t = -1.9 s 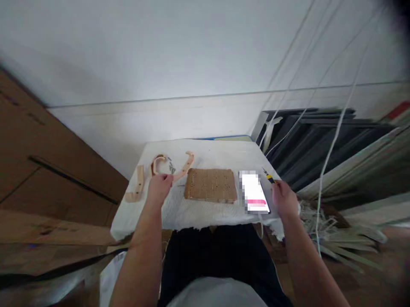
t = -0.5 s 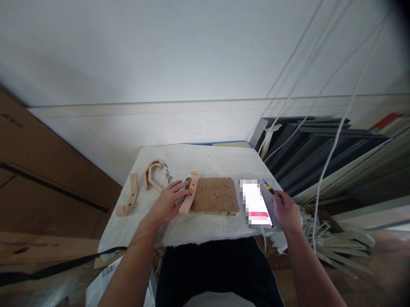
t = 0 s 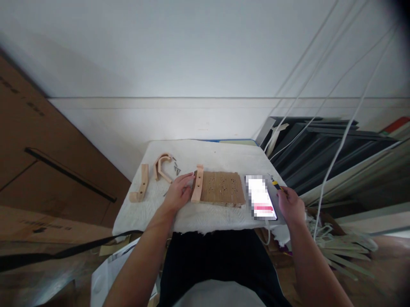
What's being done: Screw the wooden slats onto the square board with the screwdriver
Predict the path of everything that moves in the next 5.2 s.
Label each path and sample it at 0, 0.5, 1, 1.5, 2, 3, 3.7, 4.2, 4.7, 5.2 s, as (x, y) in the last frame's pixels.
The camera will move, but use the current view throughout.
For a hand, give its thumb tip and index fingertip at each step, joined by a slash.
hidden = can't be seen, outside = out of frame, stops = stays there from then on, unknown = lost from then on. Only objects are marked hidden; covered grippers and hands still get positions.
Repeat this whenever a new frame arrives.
yellow and black screwdriver: (276, 184) (272, 177) (234, 188) (224, 181) (223, 174) (212, 173) (211, 174) (215, 175) (207, 170) (216, 167)
left hand: (190, 187)/(197, 179) (143, 136)/(142, 133) (182, 187)/(188, 182) (185, 186)/(187, 187) (199, 177)/(200, 177) stops
right hand: (281, 192)/(279, 188) (263, 180)/(264, 171) (234, 193)/(235, 186) (225, 185)/(225, 180) (224, 178)/(224, 173) (212, 175)/(212, 171) (211, 176)/(210, 172) (213, 176)/(214, 174) (206, 171)/(208, 167) (216, 167)/(218, 165)

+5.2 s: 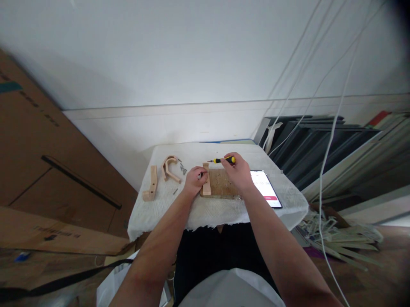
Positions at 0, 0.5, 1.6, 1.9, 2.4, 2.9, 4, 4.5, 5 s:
yellow and black screwdriver: (222, 160) (221, 162) (217, 162) (219, 161) (216, 161) (210, 160) stops
right hand: (222, 160)/(223, 159) (222, 161)/(223, 161) (216, 161)/(217, 160) (218, 160)/(219, 160) (215, 159)/(215, 160) (208, 157)/(210, 158) (204, 152)/(203, 152) (202, 152)/(204, 154) (205, 153)/(212, 156)

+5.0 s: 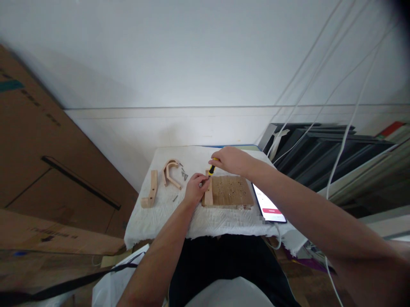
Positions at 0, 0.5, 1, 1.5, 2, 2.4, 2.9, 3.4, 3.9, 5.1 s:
right hand: (209, 162)/(215, 165) (207, 162)/(216, 164) (208, 161)/(217, 165) (210, 160)/(204, 158) (209, 161)/(215, 164) (212, 162)/(220, 164) (213, 163)/(223, 167) (215, 165)/(222, 167) (218, 164)/(218, 166) (215, 163)/(224, 167)

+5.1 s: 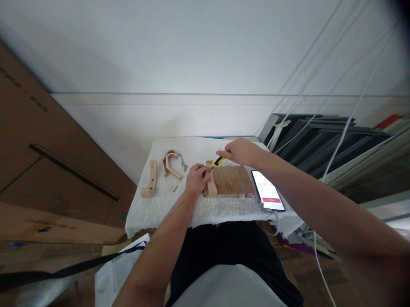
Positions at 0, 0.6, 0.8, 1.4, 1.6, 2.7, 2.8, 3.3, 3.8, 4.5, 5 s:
right hand: (217, 152)/(225, 156) (213, 151)/(219, 155) (216, 152)/(211, 150) (214, 152)/(215, 153) (210, 150)/(214, 151) (211, 152)/(216, 151) (212, 154)/(212, 153) (216, 153)/(214, 145) (213, 153)/(218, 153) (215, 152)/(213, 147) (211, 157)/(207, 149)

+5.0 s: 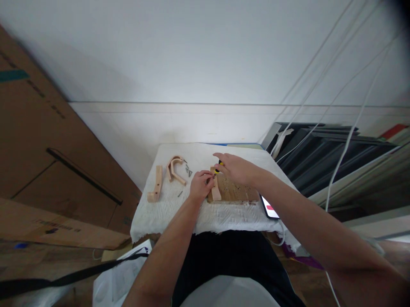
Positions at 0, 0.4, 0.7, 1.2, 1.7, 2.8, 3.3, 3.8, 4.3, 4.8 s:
right hand: (216, 164)/(213, 156) (214, 163)/(219, 162) (218, 164)/(213, 162) (218, 161)/(211, 153) (217, 164)/(213, 155) (218, 167)/(216, 163) (218, 168)/(215, 166) stops

